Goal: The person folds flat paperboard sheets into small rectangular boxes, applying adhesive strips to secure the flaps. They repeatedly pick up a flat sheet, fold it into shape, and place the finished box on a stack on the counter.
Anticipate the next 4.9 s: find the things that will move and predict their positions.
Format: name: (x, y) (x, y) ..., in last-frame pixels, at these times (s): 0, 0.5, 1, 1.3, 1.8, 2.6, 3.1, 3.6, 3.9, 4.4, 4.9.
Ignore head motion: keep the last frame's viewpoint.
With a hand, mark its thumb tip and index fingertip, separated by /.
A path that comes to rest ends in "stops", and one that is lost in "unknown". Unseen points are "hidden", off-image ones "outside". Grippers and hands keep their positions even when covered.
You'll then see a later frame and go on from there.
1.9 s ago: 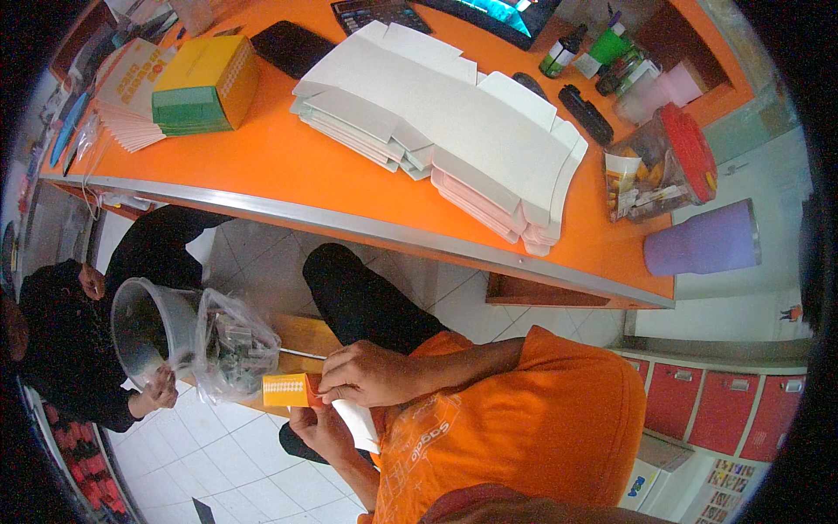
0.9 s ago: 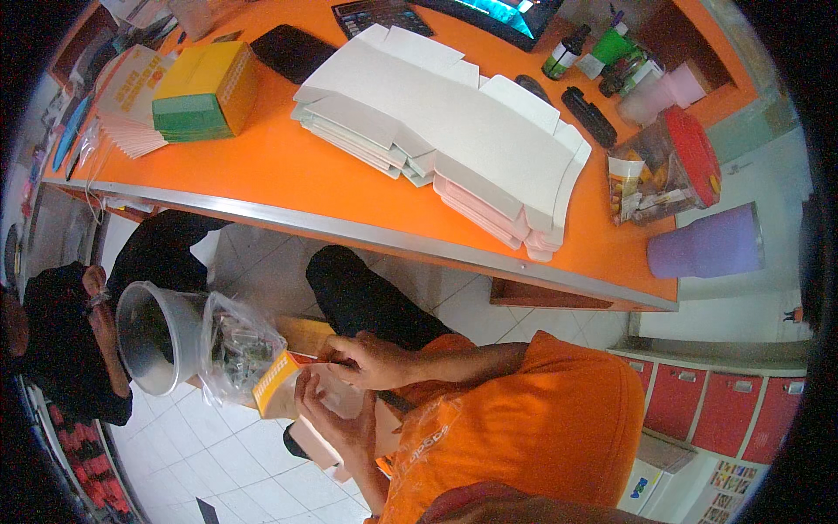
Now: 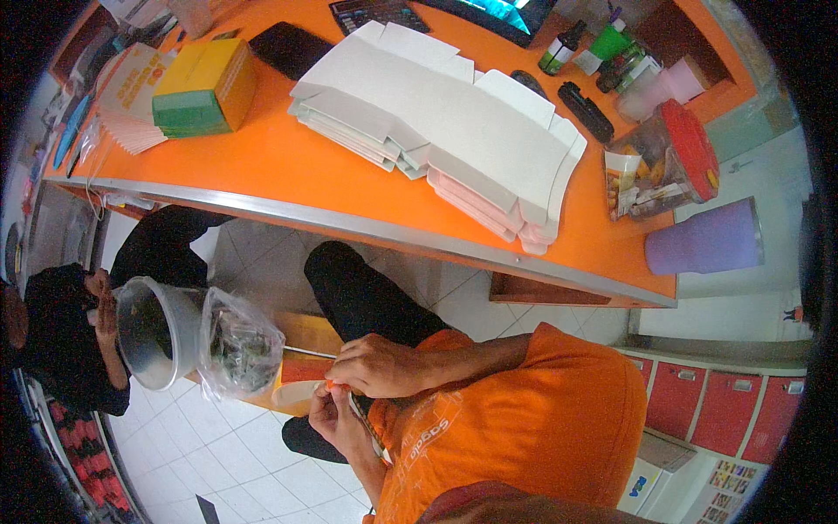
printed paperboard clamshell box: (314, 384) (315, 388) (321, 387) (352, 353) (334, 360) (295, 367) (321, 365) (336, 372) (334, 386) (330, 387) (331, 379)
left hand: (338, 385)/(338, 385) (333, 389)/(322, 383) (336, 375)/(311, 362) (338, 401)/(326, 381) (275, 368)/(251, 354) (246, 386)/(219, 380) (388, 387)/(357, 386) (393, 394)/(395, 399) (392, 398)/(399, 400) (386, 401)/(390, 399) (380, 398)/(385, 401)
right hand: (341, 388)/(337, 378) (342, 395)/(342, 386) (330, 381)/(326, 361) (324, 315)/(325, 305) (309, 324)/(297, 316) (335, 342)/(339, 332) (368, 362)/(371, 364) (405, 378)/(403, 378) (396, 387)/(395, 382) (390, 393)/(391, 386) (386, 395)/(386, 386)

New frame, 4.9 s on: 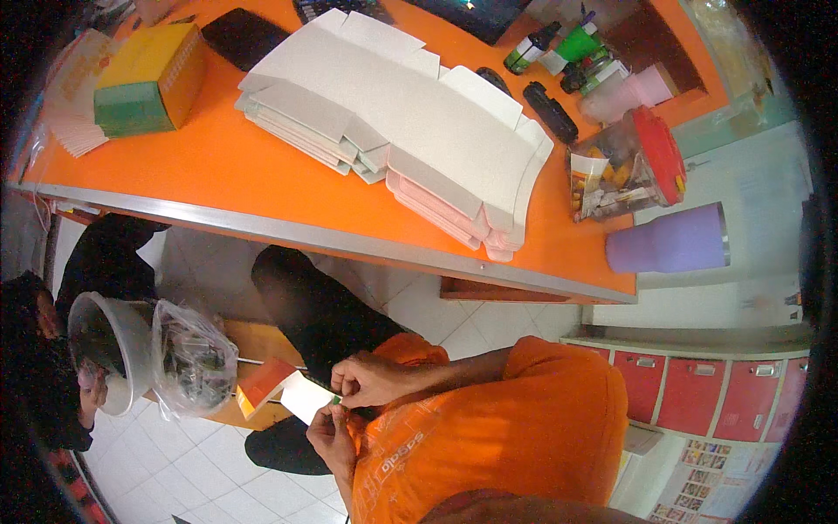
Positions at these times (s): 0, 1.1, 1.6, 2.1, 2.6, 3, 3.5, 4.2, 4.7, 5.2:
printed paperboard clamshell box: (285, 389) (285, 395) (284, 382) (311, 413) (317, 397) (316, 398) (315, 406) (313, 408) (315, 412) (305, 420)
left hand: (338, 406)/(343, 409) (335, 408)/(344, 411) (333, 406)/(341, 408) (363, 426)/(377, 436) (372, 412)/(384, 418) (373, 413)/(384, 413) (379, 426)/(372, 418) (374, 426)/(370, 421) (377, 420)/(366, 412) (277, 428)/(268, 405)
right hand: (344, 403)/(343, 394) (339, 406)/(343, 397) (337, 403)/(339, 391) (378, 418)/(370, 406) (383, 408)/(378, 395) (382, 411)/(379, 398) (389, 426)/(388, 415) (385, 435)/(384, 420) (375, 430)/(379, 414) (326, 438)/(299, 405)

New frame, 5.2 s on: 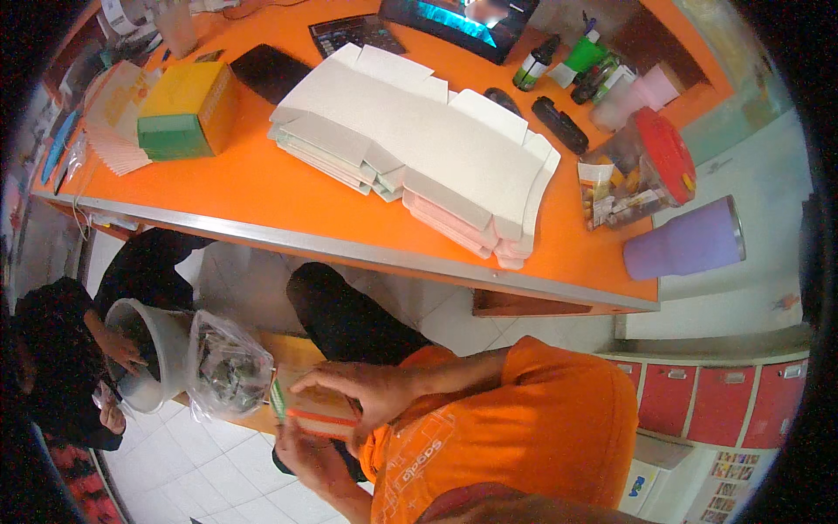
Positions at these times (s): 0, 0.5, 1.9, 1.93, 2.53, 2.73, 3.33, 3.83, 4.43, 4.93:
printed paperboard clamshell box: (314, 413) (288, 390) (322, 404) (322, 403) (314, 402) (309, 392) (321, 393) (359, 406) (377, 420) (372, 421)
left hand: (290, 419)/(285, 401) (290, 407)/(276, 395) (326, 396)/(319, 394) (326, 397)/(319, 394) (312, 394)/(307, 387) (310, 389)/(303, 380) (324, 390)/(312, 380) (307, 436)/(310, 424) (302, 407)/(303, 405) (294, 408)/(299, 411)
right hand: (330, 428)/(308, 395) (326, 394)/(306, 383) (332, 385)/(329, 378) (332, 386)/(329, 379) (337, 400)/(329, 393) (339, 401)/(332, 392) (341, 408)/(329, 378) (345, 378)/(326, 360) (337, 385)/(330, 381) (321, 378)/(340, 379)

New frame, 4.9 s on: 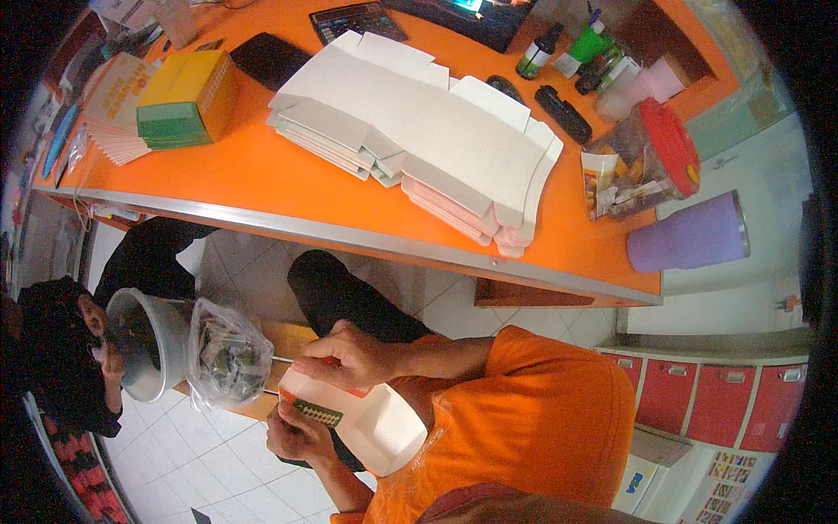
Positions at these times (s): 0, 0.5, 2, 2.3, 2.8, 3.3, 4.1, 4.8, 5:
printed paperboard clamshell box: (351, 411) (343, 405) (312, 385) (279, 341) (111, 76) (153, 91) (150, 113) (156, 99) (156, 99)
left hand: (279, 399)/(285, 402) (271, 406)/(275, 396) (296, 399)/(257, 387) (261, 366)/(212, 341) (205, 402)/(149, 398) (254, 444)/(228, 443) (280, 431)/(272, 446) (276, 432)/(277, 442) (278, 433)/(279, 440)
right hand: (300, 371)/(320, 371) (329, 376)/(337, 373) (372, 405)/(302, 361) (340, 363)/(295, 342) (96, 115)/(104, 28) (150, 127)/(142, 78) (146, 158)/(154, 78) (307, 132)/(342, 104) (318, 110)/(331, 101)

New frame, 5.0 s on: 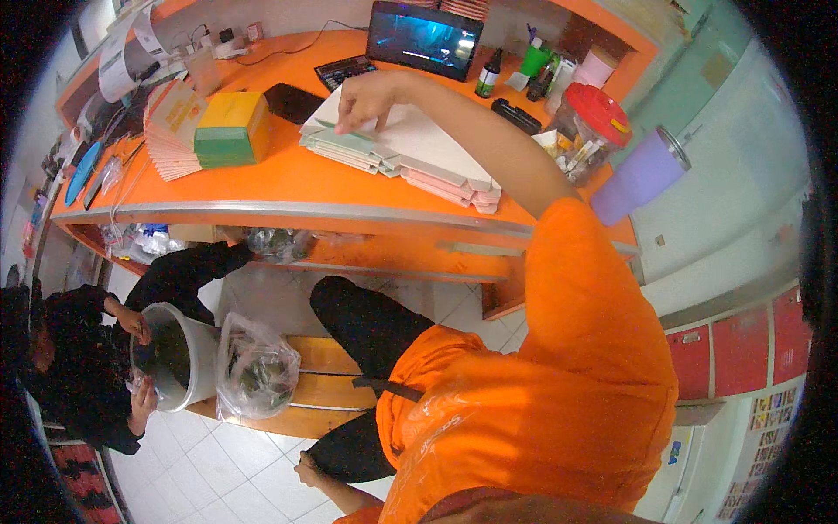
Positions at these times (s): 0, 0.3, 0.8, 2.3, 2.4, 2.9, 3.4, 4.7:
printed paperboard clamshell box: (406, 136) (381, 38) (272, 355) (312, 338) (301, 348) (299, 372) (312, 381) (305, 379)
left hand: (304, 454)/(305, 463) (300, 457)/(298, 470) (261, 398)/(283, 416) (300, 375)/(298, 374) (306, 373)/(293, 379) (315, 385)/(306, 391) (332, 382)/(322, 384) (330, 379)/(317, 377)
right hand: (338, 135)/(345, 131) (370, 49)/(373, 45) (337, 404)/(316, 397) (342, 359)/(327, 346) (340, 355)/(327, 342) (332, 349)/(331, 349) (334, 359)/(332, 355) (335, 361)/(324, 340)

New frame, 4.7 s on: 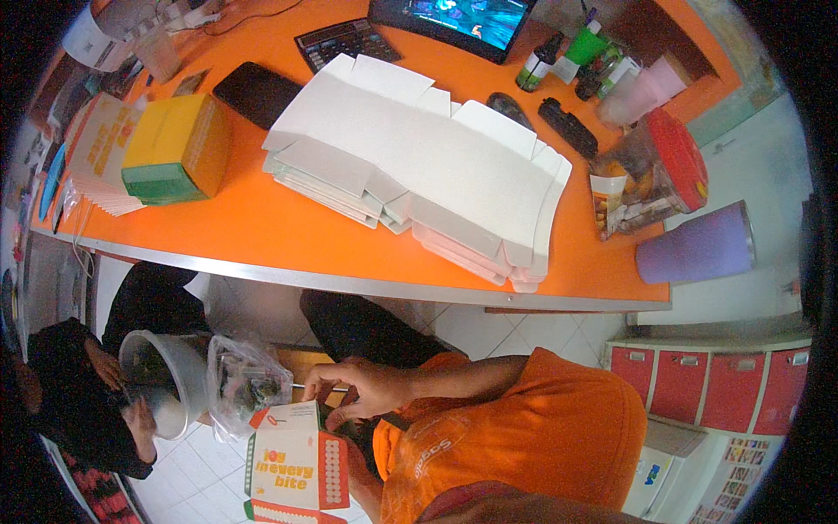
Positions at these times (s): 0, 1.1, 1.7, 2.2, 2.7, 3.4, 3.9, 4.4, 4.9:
printed paperboard clamshell box: (299, 445) (297, 384) (343, 456) (307, 450) (291, 394) (293, 405) (299, 422) (291, 404) (296, 419)
left hand: (324, 422)/(310, 413) (358, 420)/(354, 418) (343, 427)/(342, 424) (343, 424)/(341, 425) (338, 410)/(347, 411) (337, 412)/(343, 410) (346, 423)/(345, 410) (370, 421)/(338, 408) (273, 452)/(278, 426)
right hand: (329, 426)/(315, 403) (341, 386)/(361, 383) (350, 416)/(327, 403) (349, 421)/(326, 412) (339, 399)/(341, 393) (338, 405)/(342, 400) (352, 426)/(357, 415) (317, 402)/(334, 390) (336, 430)/(311, 427)

